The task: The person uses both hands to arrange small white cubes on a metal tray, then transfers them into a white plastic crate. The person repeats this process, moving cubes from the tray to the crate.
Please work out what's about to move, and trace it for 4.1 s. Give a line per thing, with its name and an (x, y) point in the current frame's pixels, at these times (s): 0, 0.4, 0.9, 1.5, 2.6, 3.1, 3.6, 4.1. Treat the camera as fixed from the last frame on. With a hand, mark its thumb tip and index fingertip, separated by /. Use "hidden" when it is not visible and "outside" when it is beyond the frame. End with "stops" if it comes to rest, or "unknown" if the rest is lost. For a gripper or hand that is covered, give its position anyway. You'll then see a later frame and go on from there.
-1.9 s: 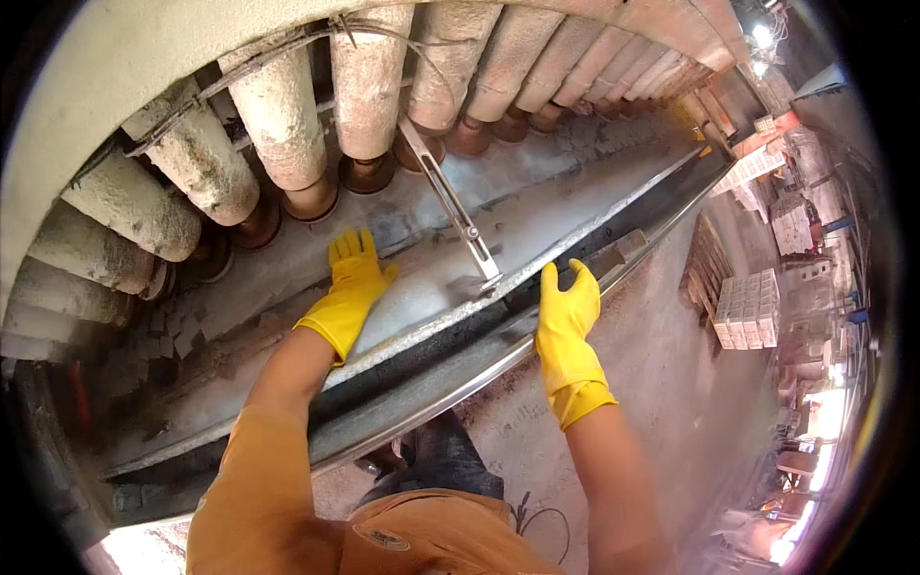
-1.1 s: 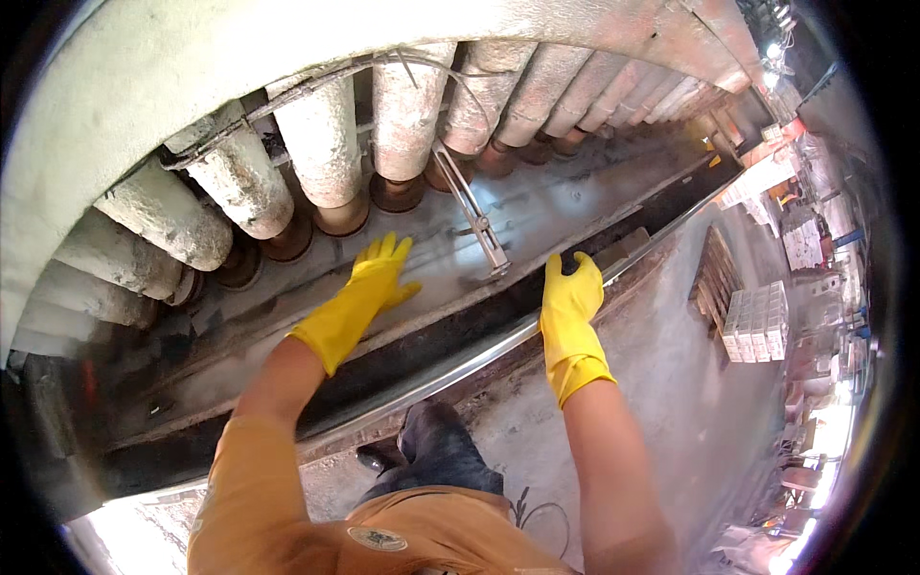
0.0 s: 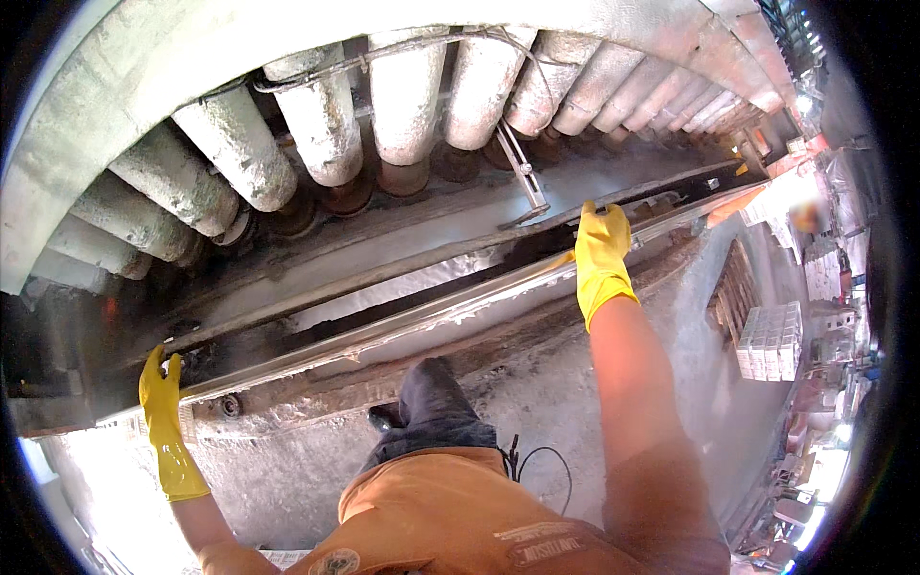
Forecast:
left hand: (172, 358)/(160, 347) (186, 381)/(170, 369) (222, 376)/(204, 351) (441, 285)/(414, 242) (441, 350)/(417, 304) (316, 455)/(287, 420) (248, 427)/(231, 416) (229, 406)/(213, 400)
right hand: (590, 201)/(606, 208) (598, 222)/(617, 230) (608, 245)/(626, 248) (619, 274)/(636, 276) (653, 301)/(668, 300) (658, 286)/(673, 287) (652, 261)/(669, 263) (648, 241)/(664, 245)

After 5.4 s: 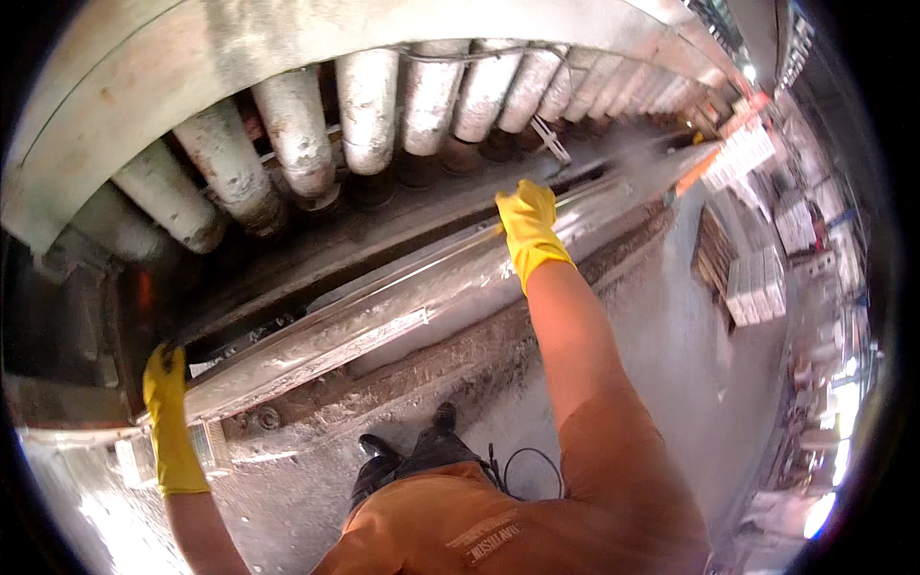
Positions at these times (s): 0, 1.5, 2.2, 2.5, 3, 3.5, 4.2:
left hand: (177, 349)/(164, 344) (184, 377)/(172, 382) (186, 392)/(174, 394) stops
right hand: (499, 193)/(522, 187) (531, 211)/(544, 211) (538, 231)/(548, 231) (541, 243)/(549, 246) (539, 235)/(551, 233) (539, 231)/(552, 225) (532, 228)/(545, 229)

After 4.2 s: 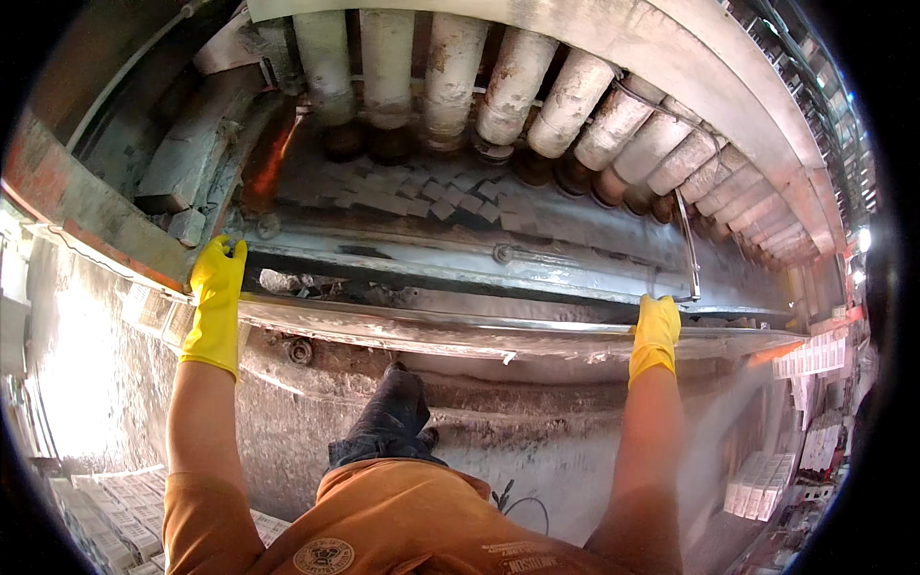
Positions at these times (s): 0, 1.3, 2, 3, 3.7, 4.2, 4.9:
small square stone tile: hidden hidden hidden (434, 194) (410, 210) (417, 217) hidden
left hand: (241, 242)/(224, 237) (248, 197)/(229, 196) (245, 212)/(232, 204) (431, 199)/(433, 195) (408, 227)/(405, 214) (424, 248)/(428, 220) (443, 259)/(444, 217)
right hand: (648, 295)/(654, 304) (652, 258)/(660, 273) (644, 236)/(656, 246) (645, 282)/(657, 290) unknown

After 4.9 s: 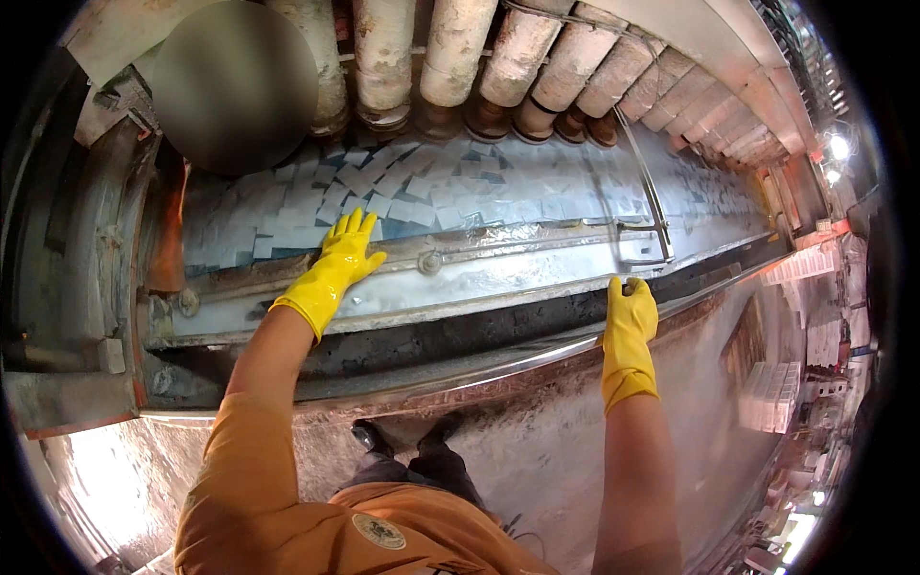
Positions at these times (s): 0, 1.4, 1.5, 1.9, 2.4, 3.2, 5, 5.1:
left hand: (380, 257)/(370, 213) (280, 319)/(252, 294) (317, 314)/(279, 284) (342, 296)/(300, 251) (192, 308)/(165, 284) (158, 312)/(154, 322) (178, 315)/(164, 303) (179, 314)/(165, 302)
right hand: (616, 278)/(631, 282) (600, 203)/(612, 213) (593, 196)/(606, 205) (584, 190)/(592, 192) (511, 189)/(519, 190) (470, 226)/(492, 235) (493, 258)/(522, 260) (495, 259)/(524, 260)

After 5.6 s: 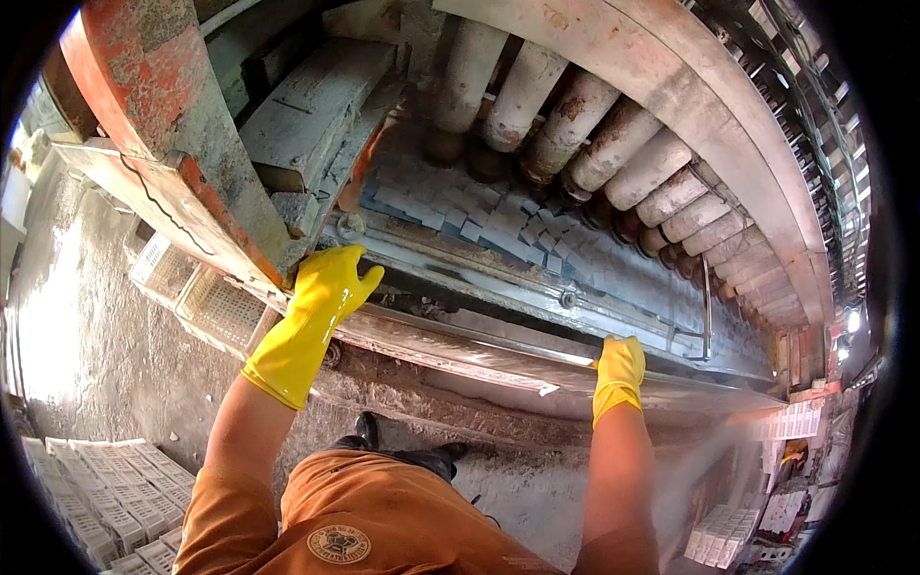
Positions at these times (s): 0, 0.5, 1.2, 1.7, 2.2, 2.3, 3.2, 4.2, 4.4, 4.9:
left hand: (377, 271)/(357, 251) (366, 264)/(346, 244) (364, 260)/(344, 239) (365, 250)/(345, 234) (369, 247)/(350, 230) (369, 248)/(351, 229) (374, 234)/(371, 205) (371, 230)/(359, 200) (374, 242)/(360, 212) (373, 219)/(358, 195)
right hand: (613, 336)/(619, 348) (608, 329)/(616, 340) (608, 321)/(616, 332) (607, 312)/(613, 324) (611, 306)/(619, 317) (611, 305)/(619, 315) (607, 343)/(620, 349) (599, 383)/(615, 386) (599, 389)/(614, 391) (590, 398)/(606, 401)

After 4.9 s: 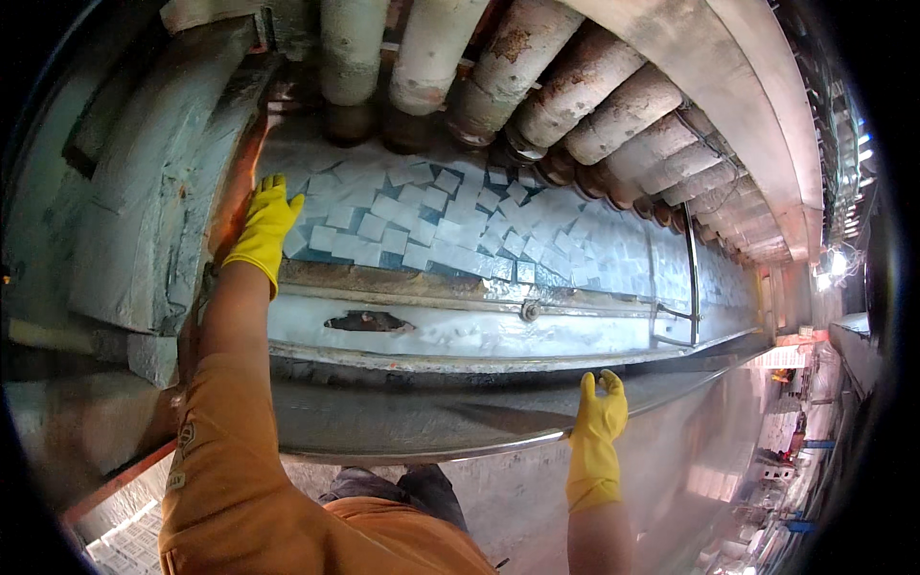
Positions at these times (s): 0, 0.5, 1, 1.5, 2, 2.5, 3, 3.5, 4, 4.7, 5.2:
left hand: (298, 199)/(280, 173) (304, 204)/(284, 172) (298, 240)/(273, 214) (235, 343)/(220, 323) (221, 265)/(199, 274) (212, 254)/(196, 265) (207, 243)/(188, 255) (196, 251)/(177, 263) (191, 254)/(172, 268) (192, 268)/(172, 275) (189, 294)/(170, 302)
right hand: (586, 376)/(604, 375) (592, 370)/(609, 369) (602, 348)/(617, 351) (604, 324)/(618, 326) (603, 288)/(617, 283) (637, 291)/(643, 299) (650, 286)/(656, 298) (665, 301)/(670, 312) (662, 304)/(668, 315) (656, 313)/(660, 319) (661, 335)/(661, 339)

